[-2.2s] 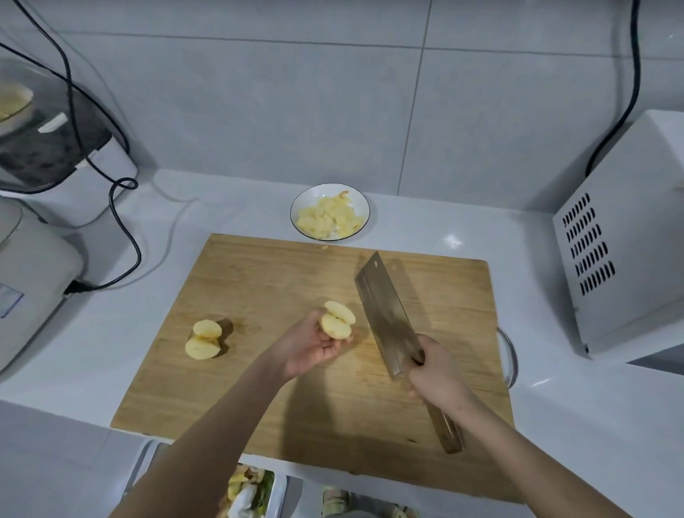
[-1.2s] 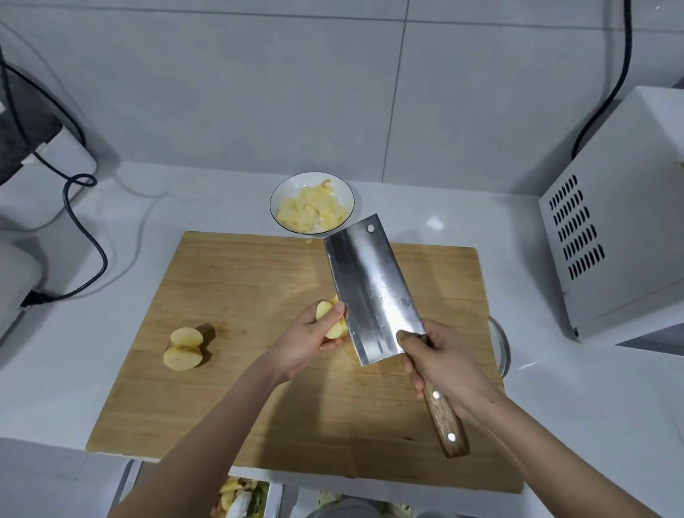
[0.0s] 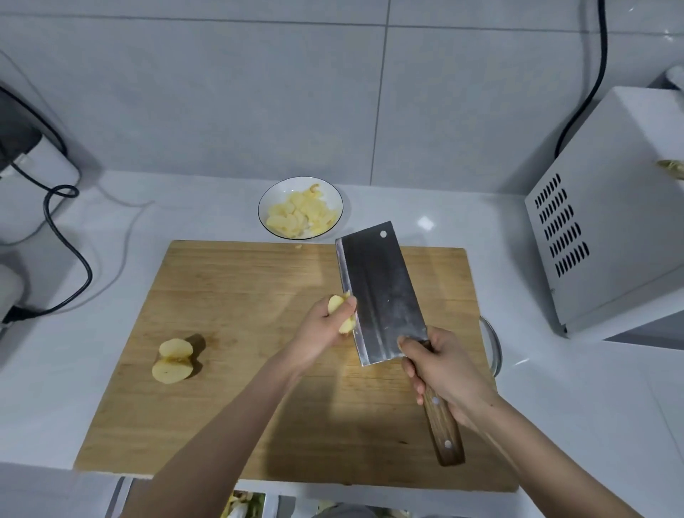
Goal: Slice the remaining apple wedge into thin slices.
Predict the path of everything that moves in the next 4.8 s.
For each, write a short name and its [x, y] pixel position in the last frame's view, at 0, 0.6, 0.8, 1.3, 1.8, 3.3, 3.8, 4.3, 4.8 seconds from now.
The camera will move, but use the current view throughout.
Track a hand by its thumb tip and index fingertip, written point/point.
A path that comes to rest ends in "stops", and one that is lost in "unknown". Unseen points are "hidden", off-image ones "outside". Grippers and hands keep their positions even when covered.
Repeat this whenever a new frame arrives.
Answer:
cleaver with wooden handle: [388, 312] [383, 311] [379, 311] [379, 304] [369, 275] [339, 302] [344, 299] [393, 297] [407, 297]
peeled apple wedge: [341, 314] [335, 307] [334, 308] [332, 306] [329, 302] [330, 290] [321, 294] [313, 304] [314, 326]
apple core scrap: hidden hidden hidden hidden hidden [338, 286] [363, 307] [363, 307] [369, 312]
left hand: [355, 299]/[353, 313] [320, 275]/[364, 283] [323, 276]/[362, 284] [335, 274]/[365, 284] [338, 311]/[344, 284] [347, 312]/[341, 278] [346, 308]/[334, 280] [319, 309]/[322, 283] [372, 310]/[362, 292]
right hand: [399, 339]/[403, 352] [394, 330]/[404, 344] [392, 331]/[401, 342] [393, 320]/[396, 325] [395, 314]/[409, 340] [386, 360]/[385, 343] [380, 363]/[378, 350] [414, 334]/[421, 358] [429, 329]/[435, 352]

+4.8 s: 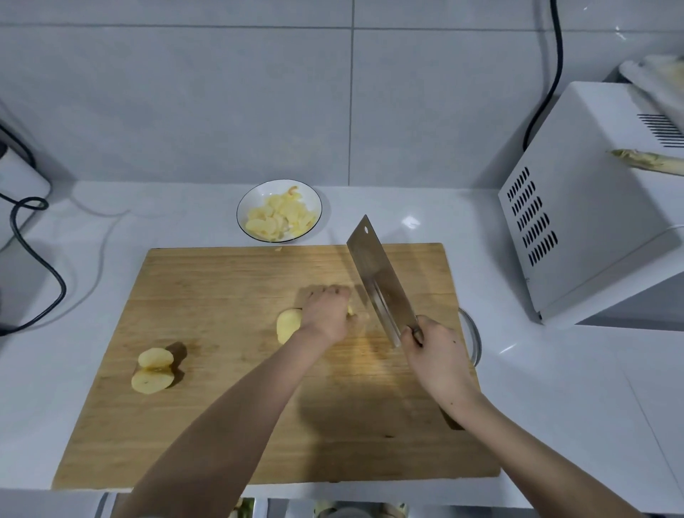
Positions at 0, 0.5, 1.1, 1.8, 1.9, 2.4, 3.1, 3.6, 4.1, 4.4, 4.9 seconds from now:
cleaver with wooden handle: [385, 293] [357, 294] [211, 371] [340, 314] [339, 312] [325, 324] [320, 323] [318, 322] [314, 323] [319, 327] [318, 329]
peeled apple wedge: [289, 325] [289, 325] [289, 325] [299, 323] [303, 326] [314, 347] stops
apple core scrap: [349, 310] [299, 325] hidden hidden hidden hidden hidden hidden hidden hidden hidden
left hand: [354, 308]/[344, 291] [300, 328]/[308, 319] [143, 506]/[151, 507] [313, 333]/[294, 305] [313, 337]/[296, 309] [314, 343]/[313, 339] stops
right hand: [408, 323]/[413, 344] [384, 324]/[392, 346] [257, 385]/[282, 400] [366, 341]/[365, 353] [364, 339]/[361, 343] [348, 353]/[357, 370] [347, 354]/[354, 369] [341, 353]/[348, 366] [342, 355]/[344, 361] [348, 363]/[348, 373] [348, 364]/[349, 374]

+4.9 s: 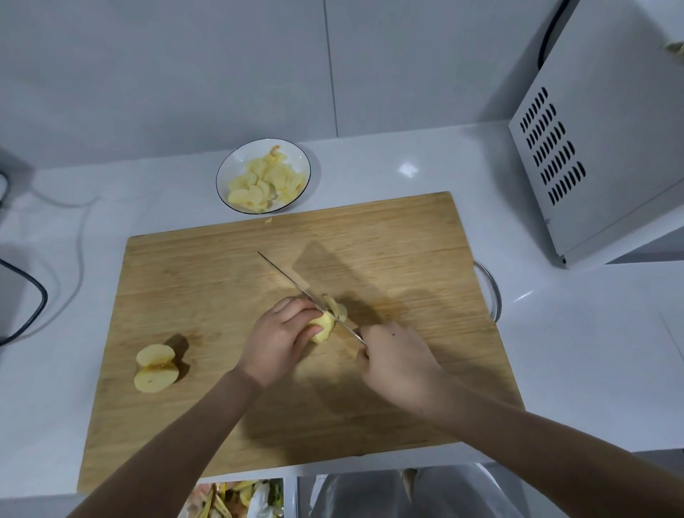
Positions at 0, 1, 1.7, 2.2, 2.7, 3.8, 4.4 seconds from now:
right hand: [359, 341]/[362, 351] [354, 338]/[356, 347] [354, 338]/[359, 348] [348, 335]/[350, 343] [357, 342]/[368, 357] [344, 340]/[347, 344] [352, 341]/[359, 355]

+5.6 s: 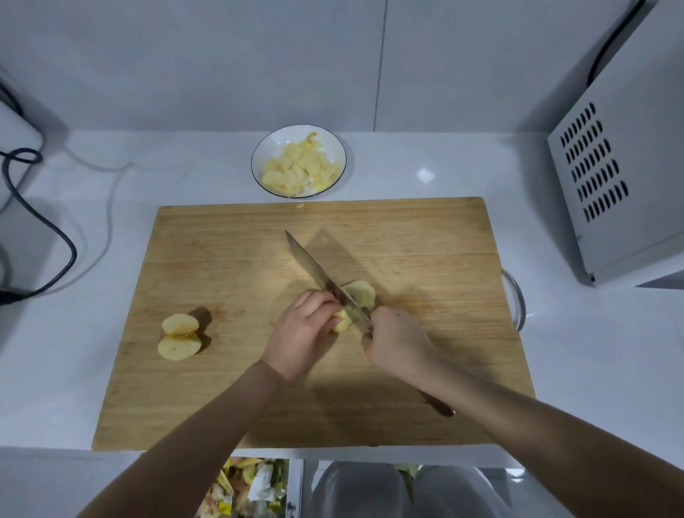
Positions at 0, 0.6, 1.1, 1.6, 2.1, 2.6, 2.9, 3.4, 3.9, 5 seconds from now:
cleaver with wooden handle: [338, 292] [349, 297] [347, 292] [338, 295] [339, 294] [330, 291] [336, 296] [329, 295] [353, 285] [327, 297]
bunch of thin apple slices: [360, 294] [360, 294] [360, 294] [360, 294] [360, 294] [360, 294] [360, 294] [360, 294] [378, 291] [369, 295]
right hand: [364, 331]/[369, 341] [377, 332]/[382, 342] [371, 329]/[376, 343] [368, 332]/[372, 344] [368, 334]/[375, 351] [355, 328]/[358, 344] [364, 335]/[370, 353] [351, 332]/[355, 346] [366, 324]/[366, 332] [345, 334]/[350, 344]

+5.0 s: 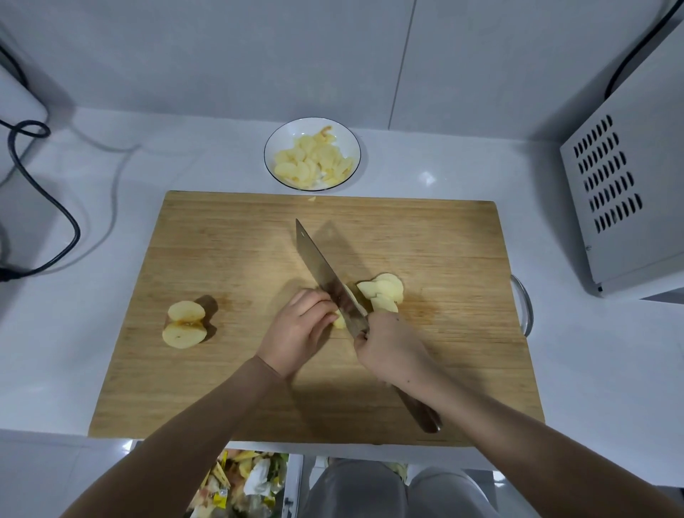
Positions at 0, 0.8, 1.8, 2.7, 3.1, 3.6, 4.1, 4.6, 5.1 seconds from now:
cleaver with wooden handle: [340, 292] [340, 290] [338, 291] [338, 291] [336, 293] [340, 294] [376, 286] [389, 303] [426, 315]
bunch of thin apple slices: [383, 292] [383, 292] [383, 292] [383, 292] [383, 292] [383, 292] [373, 308] [404, 282] [391, 289]
left hand: [334, 311]/[334, 307] [333, 311]/[332, 307] [330, 313]/[328, 311] [330, 315]/[328, 313] [328, 314]/[329, 312] [334, 318]/[330, 308] [280, 281]/[283, 287] [422, 293]/[423, 269] [386, 282]/[384, 270]
right hand: [357, 330]/[361, 341] [357, 332]/[361, 344] [357, 330]/[361, 342] [358, 331]/[360, 342] [355, 330]/[359, 344] [355, 334]/[355, 346] [428, 332]/[429, 302] [447, 372]/[442, 346] [474, 361]/[464, 342]

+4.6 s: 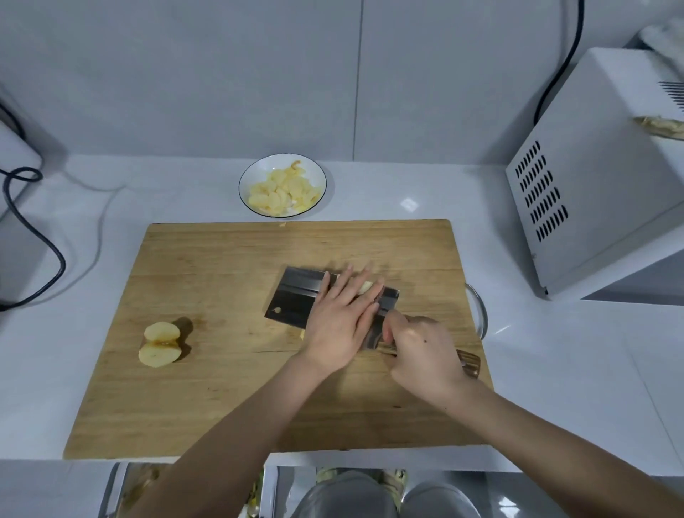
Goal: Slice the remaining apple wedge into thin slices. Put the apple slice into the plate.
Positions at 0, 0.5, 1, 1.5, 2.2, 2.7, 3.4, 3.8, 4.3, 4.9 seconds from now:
cleaver with wooden handle: [347, 312] [380, 321] [395, 322] [430, 318] [401, 316] [353, 311] [323, 202] [339, 192] [353, 197] [310, 276]
bunch of thin apple slices: [361, 293] [353, 301] [320, 322] [340, 319] [353, 310] [339, 286] [295, 167] [283, 188] stops
left hand: [375, 301]/[379, 281] [346, 293]/[347, 284] [354, 283]/[346, 262] [311, 283]/[313, 274] [373, 313]/[344, 286] [360, 288]/[337, 268] [309, 167]/[301, 167] [299, 179]/[299, 164] [253, 152]/[262, 150] [168, 277]/[166, 281]
right hand: [403, 373]/[395, 348] [425, 360]/[415, 343] [441, 349]/[423, 329] [470, 358]/[466, 339] [437, 346]/[431, 345] [373, 325]/[368, 337] [339, 206]/[336, 213] [365, 193]/[364, 204] [382, 200]/[381, 210] [341, 284]/[342, 284]

